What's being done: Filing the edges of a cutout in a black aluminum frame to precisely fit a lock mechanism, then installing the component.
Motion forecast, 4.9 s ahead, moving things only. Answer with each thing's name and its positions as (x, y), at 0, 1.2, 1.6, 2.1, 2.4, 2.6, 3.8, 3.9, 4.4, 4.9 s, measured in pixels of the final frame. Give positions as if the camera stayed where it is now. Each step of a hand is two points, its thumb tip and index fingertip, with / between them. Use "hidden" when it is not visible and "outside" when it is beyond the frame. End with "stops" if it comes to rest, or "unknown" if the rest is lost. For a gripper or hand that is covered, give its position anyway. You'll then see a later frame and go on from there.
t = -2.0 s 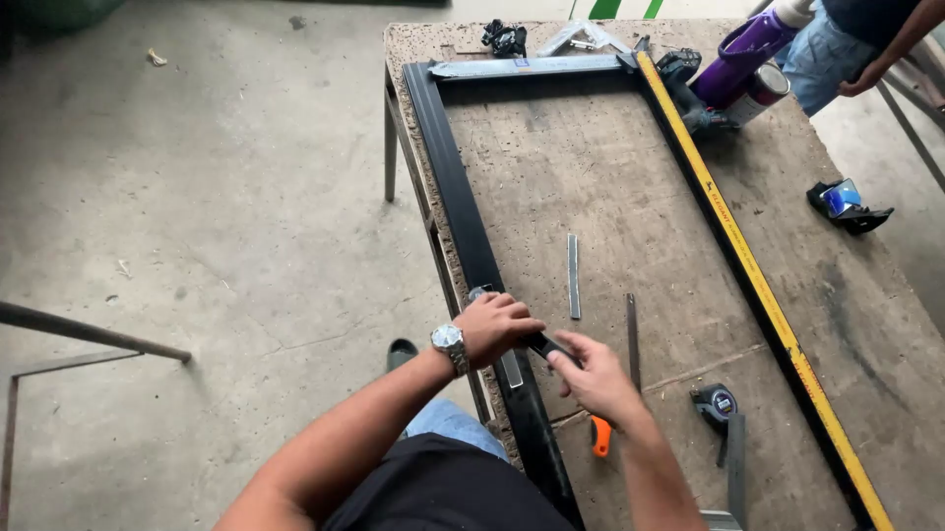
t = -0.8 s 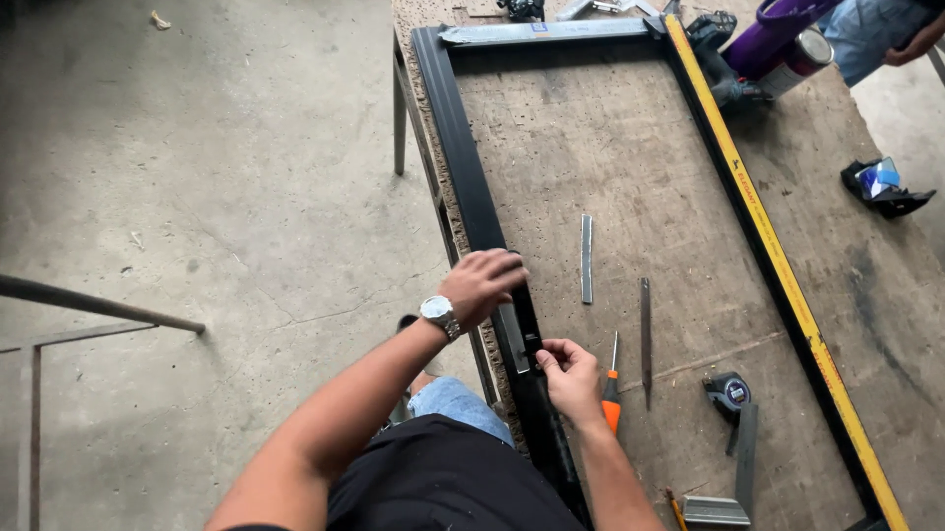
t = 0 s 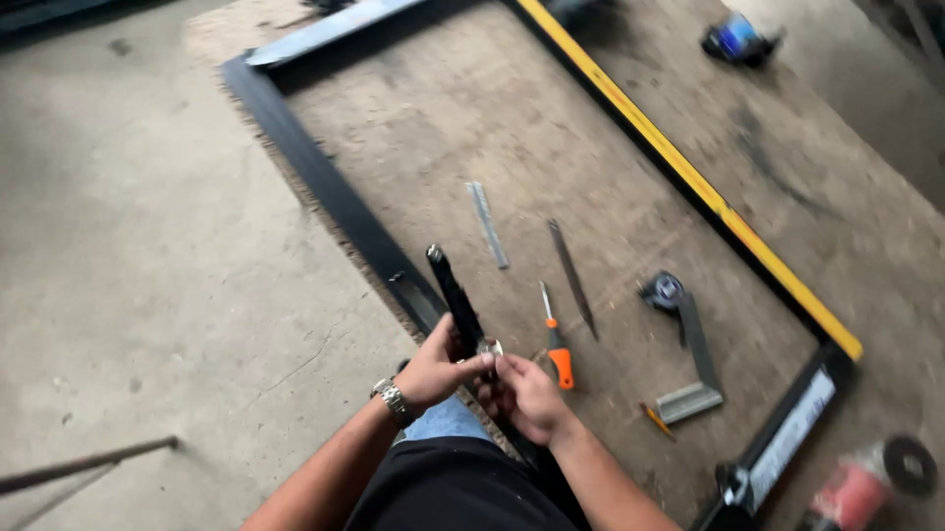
black lock mechanism: (461, 307) (476, 279) (488, 296) (486, 297) (488, 300) (489, 302) (484, 294) stops
orange and gray screwdriver: (557, 342) (600, 304) (565, 303) (545, 299) (544, 301) (544, 301) (526, 308) (516, 310) (534, 312) (536, 326)
left hand: (492, 357)/(476, 333) (477, 261)/(486, 266) (480, 295)/(488, 288) (479, 296)/(486, 289) (476, 308)/(478, 291) (476, 307)/(480, 291) (509, 319)/(512, 318) (505, 317)/(504, 318) (504, 322)/(509, 318) (504, 325)/(508, 318)
right hand: (496, 358)/(483, 368) (608, 317)/(629, 322) (564, 309)/(590, 306) (537, 307)/(560, 301) (533, 313)/(554, 297) (534, 312)/(551, 296) (502, 305)/(529, 314) (502, 307)/(521, 310) (522, 317)/(531, 308) (529, 337)/(532, 323)

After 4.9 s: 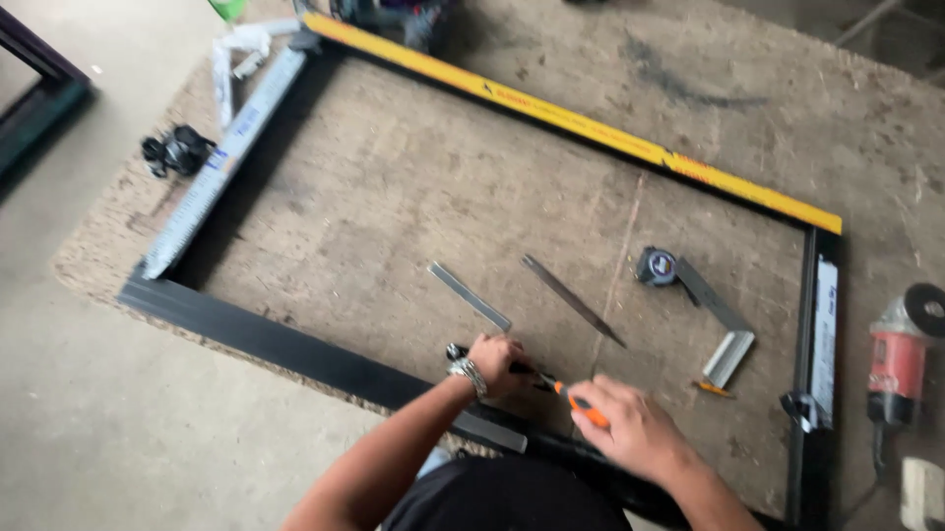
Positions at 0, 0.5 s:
orange and gray screwdriver: (577, 401) (548, 402)
right hand: (577, 415)/(571, 398) (540, 412)/(539, 394)

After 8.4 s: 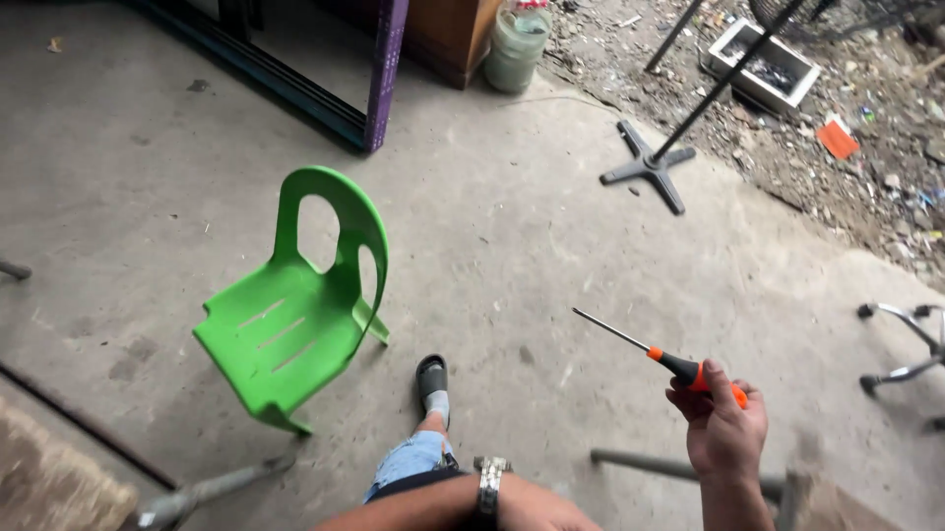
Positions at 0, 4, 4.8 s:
orange and black screwdriver with shiny shaft: (678, 366) outside hidden
right hand: (714, 364)/(730, 385) outside unknown

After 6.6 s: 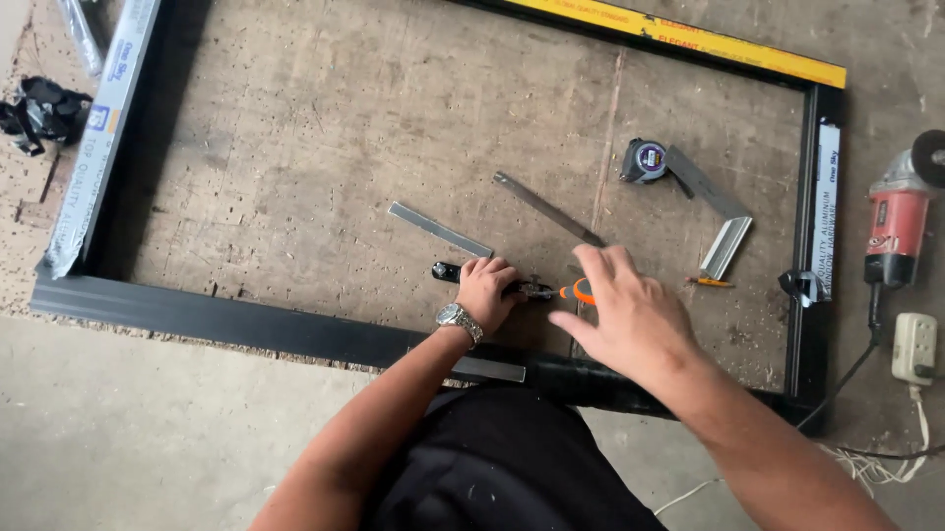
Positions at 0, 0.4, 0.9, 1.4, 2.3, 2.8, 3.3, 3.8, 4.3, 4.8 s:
orange and black screwdriver with shiny shaft: (579, 292) (563, 289) (562, 269) (590, 290) (581, 268) (575, 267) (578, 273) (562, 272) stops
left hand: (524, 299)/(517, 282) (547, 297)/(564, 280) (556, 294)/(542, 278) (553, 302)/(555, 287) (543, 284)/(540, 271) (523, 280)/(537, 280) (529, 286)/(539, 284) (518, 281)/(535, 281) (528, 288)/(526, 281) (528, 279)/(536, 280)
right hand: (568, 317)/(576, 254) (576, 302)/(562, 285) (539, 304)/(576, 248) (567, 299)/(590, 266) (572, 279)/(588, 254) (557, 279)/(584, 258) (556, 282)/(583, 259) (547, 283)/(557, 265) (551, 269)/(586, 268) (560, 278)/(558, 259)

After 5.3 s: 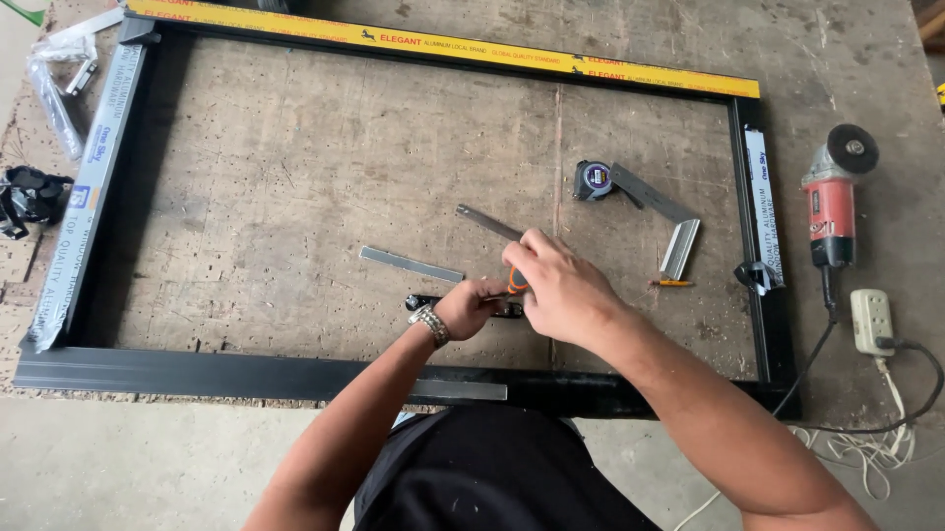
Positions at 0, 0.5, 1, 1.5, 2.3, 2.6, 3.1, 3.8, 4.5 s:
black lock mechanism: (465, 305) (465, 304) (465, 307) (468, 309) (472, 311) (472, 311) (472, 311) (478, 311) (514, 363)
orange and black screwdriver with shiny shaft: (515, 280) (527, 282) (531, 275) (647, 307) (692, 316) (687, 312) (693, 317) (641, 262) (637, 282)
small metal latch hook with screws: hidden hidden hidden hidden (495, 297) (500, 294) (510, 272) (507, 281) (507, 281)
left hand: (504, 304)/(515, 299) (516, 300)/(520, 301) (514, 303)/(511, 298) (486, 312)/(489, 313) (497, 303)/(495, 300) (508, 295)/(501, 285) (511, 290)/(508, 265) (465, 325)/(466, 299) (506, 376)/(495, 365)
right hand: (530, 298)/(514, 266) (539, 294)/(524, 261) (528, 290)/(524, 266) (640, 316)/(654, 292) (664, 322)/(667, 303) (662, 318)/(665, 299) (667, 323)/(670, 305) (634, 284)/(643, 266) (553, 363)/(546, 334)

